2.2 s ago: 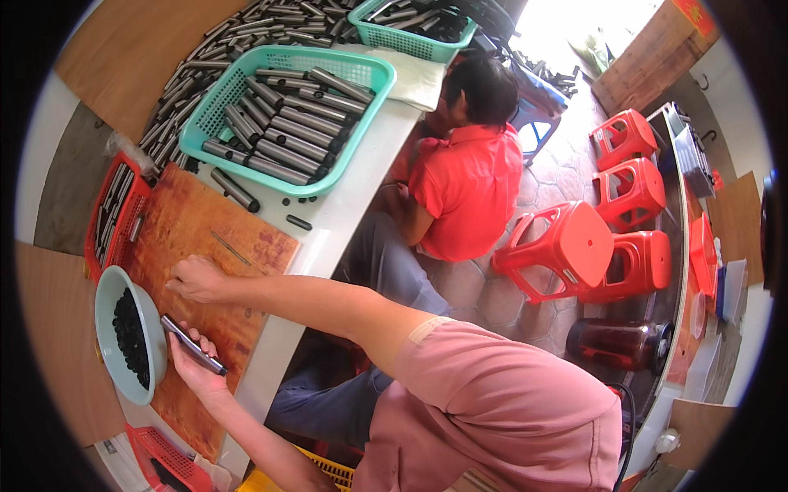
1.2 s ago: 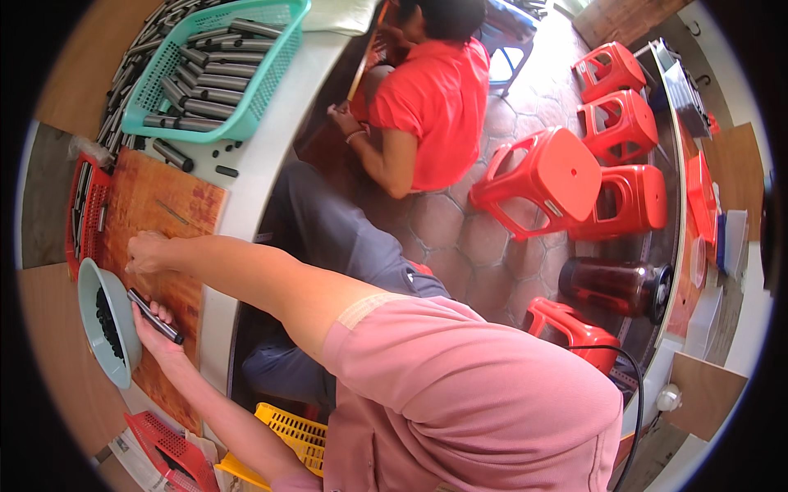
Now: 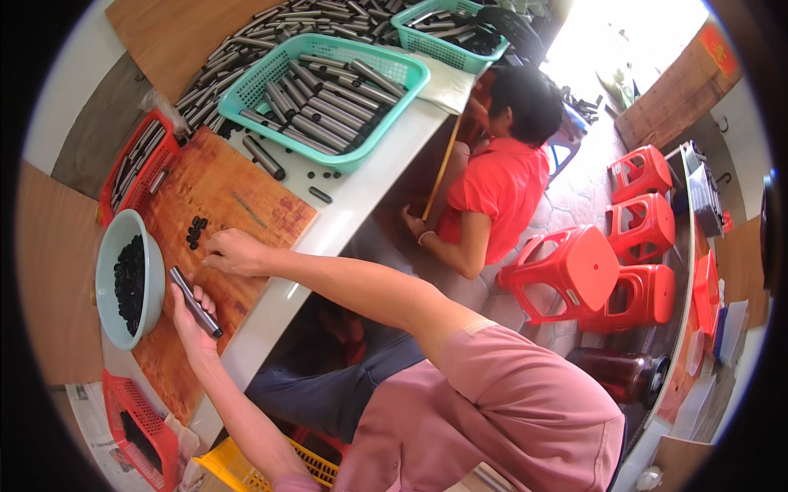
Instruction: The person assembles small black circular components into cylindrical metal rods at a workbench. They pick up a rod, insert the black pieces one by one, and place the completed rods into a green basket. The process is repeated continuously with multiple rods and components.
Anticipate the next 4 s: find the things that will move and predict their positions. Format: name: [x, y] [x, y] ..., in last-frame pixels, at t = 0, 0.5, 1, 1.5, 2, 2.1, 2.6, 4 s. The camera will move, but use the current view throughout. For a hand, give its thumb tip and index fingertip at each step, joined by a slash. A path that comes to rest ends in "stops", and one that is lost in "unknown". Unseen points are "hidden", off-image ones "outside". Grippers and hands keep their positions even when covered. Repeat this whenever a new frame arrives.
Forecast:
right hand: [208, 264]/[218, 259] [218, 266]/[224, 262] [227, 264]/[234, 260] stops

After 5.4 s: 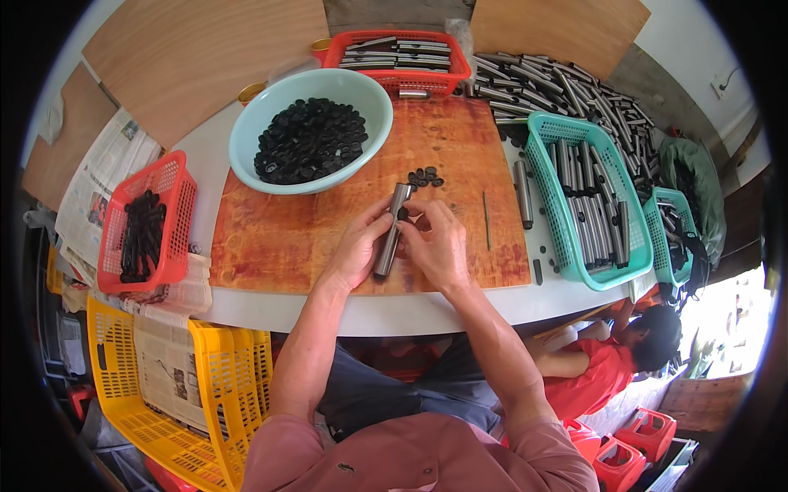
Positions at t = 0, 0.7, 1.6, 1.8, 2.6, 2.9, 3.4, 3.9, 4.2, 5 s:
left hand: [392, 214]/[405, 197] [395, 214]/[399, 194] [398, 215]/[417, 226] [399, 218]/[409, 231] [390, 218]/[402, 223] [389, 218]/[402, 226] [395, 218]/[404, 232] [396, 214]/[399, 234] [396, 214]/[396, 233] [404, 216]/[404, 235]
right hand: [403, 224]/[407, 205] [416, 217]/[421, 205] [422, 235]/[401, 213] [416, 236]/[399, 214] [409, 225]/[405, 204] [408, 225]/[406, 206] [409, 223]/[408, 207] [413, 221]/[413, 204] [413, 220]/[414, 204] [423, 211]/[418, 204]

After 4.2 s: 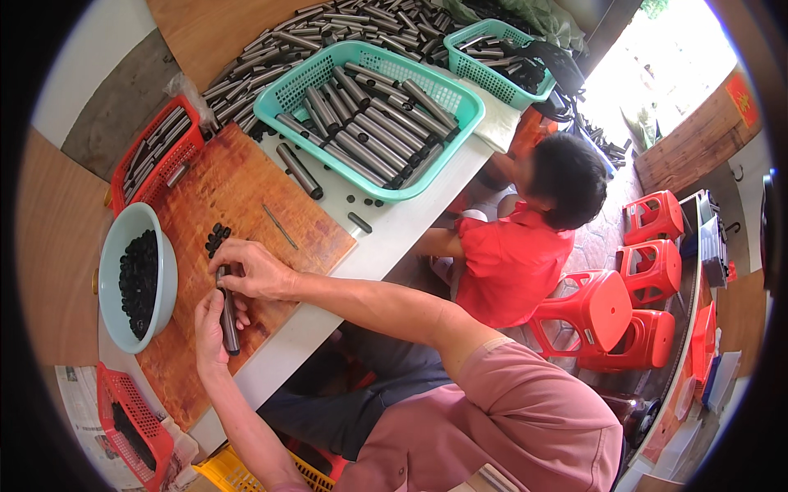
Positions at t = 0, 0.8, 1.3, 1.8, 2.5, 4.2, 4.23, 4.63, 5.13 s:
silver metal tube with black end: [228, 311] [232, 309] [229, 289] [235, 284] [239, 286] [239, 294] stops
left hand: [216, 287]/[233, 297] [225, 282]/[239, 293] [239, 295]/[228, 280] [243, 292]/[228, 276] [245, 295]/[231, 276] [250, 295]/[238, 290] stops
right hand: [225, 283]/[217, 271] [230, 268]/[223, 266] [233, 265]/[225, 257] [244, 261]/[236, 260] [248, 261]/[239, 262] [221, 256]/[232, 252] [219, 257]/[229, 252] [217, 255]/[229, 257] [217, 258]/[232, 258]

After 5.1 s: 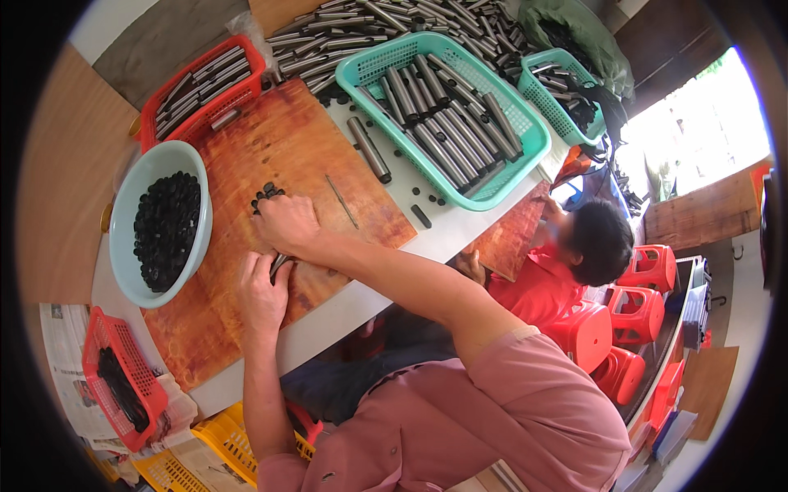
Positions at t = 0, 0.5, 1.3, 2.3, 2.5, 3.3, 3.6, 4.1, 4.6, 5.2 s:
silver metal tube with black end: [277, 263] [283, 259] [258, 268] [270, 267] [265, 251] [284, 252] [287, 255] [286, 260] [284, 269] [284, 267]
left hand: [285, 263]/[276, 253] [292, 264]/[278, 254] [233, 245]/[256, 245] [272, 250]/[279, 254] [276, 251]/[266, 244] [289, 264]/[276, 247] [292, 264]/[281, 249] [294, 267]/[281, 254] stops
right hand: [257, 217]/[272, 219] [260, 212]/[274, 214] [263, 192]/[278, 201] [262, 192]/[277, 200] [264, 192]/[276, 200] [259, 204]/[273, 207] [261, 205]/[270, 207] [259, 220]/[270, 217] stops

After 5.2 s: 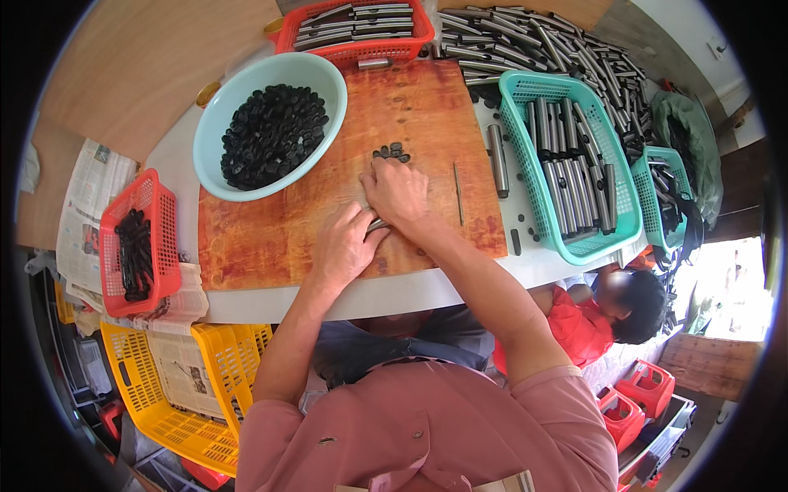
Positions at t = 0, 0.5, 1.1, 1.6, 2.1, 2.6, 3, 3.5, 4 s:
silver metal tube with black end: [374, 225] [377, 222] [371, 227] [374, 226] [383, 225] [385, 238] [387, 235] [376, 222] [378, 225]
small black oval button: hidden hidden hidden hidden [397, 200] [406, 202] [415, 205] [418, 217] [424, 211]
left hand: [385, 231]/[377, 218] [386, 226]/[374, 216] [358, 201]/[380, 206] [363, 205]/[381, 201] [375, 209]/[384, 197] [384, 213]/[401, 223] [384, 215]/[401, 221] [360, 209]/[375, 194] [368, 214]/[376, 199]
right hand: [366, 173]/[379, 176] [369, 163]/[382, 173] [391, 206]/[394, 203] [384, 214]/[391, 206] [395, 212]/[400, 203] [415, 226]/[405, 212] [423, 213]/[419, 198] [424, 224]/[423, 213] [428, 218]/[430, 208]

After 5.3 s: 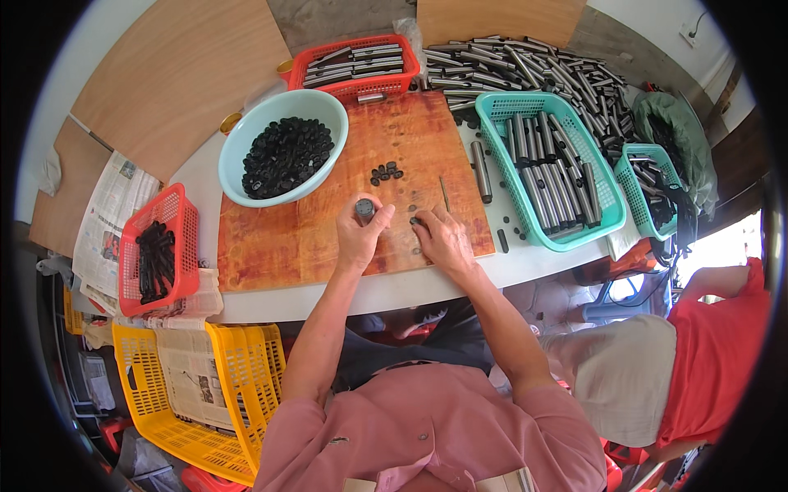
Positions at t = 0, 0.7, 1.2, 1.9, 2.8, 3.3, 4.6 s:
silver metal tube with black end: [364, 212] [353, 202] [356, 192] [378, 245] [374, 244] [380, 241] [389, 247]
left hand: [390, 204]/[382, 216] [375, 187]/[372, 207] [378, 182]/[375, 191] [359, 207]/[383, 215] [355, 212]/[375, 205] [368, 216]/[386, 206] [388, 220]/[404, 220]
right hand: [418, 226]/[419, 218] [418, 225]/[418, 217] [416, 226]/[417, 216] [420, 226]/[420, 217] [411, 469]/[404, 476] [419, 229]/[417, 219] [413, 233]/[401, 222]

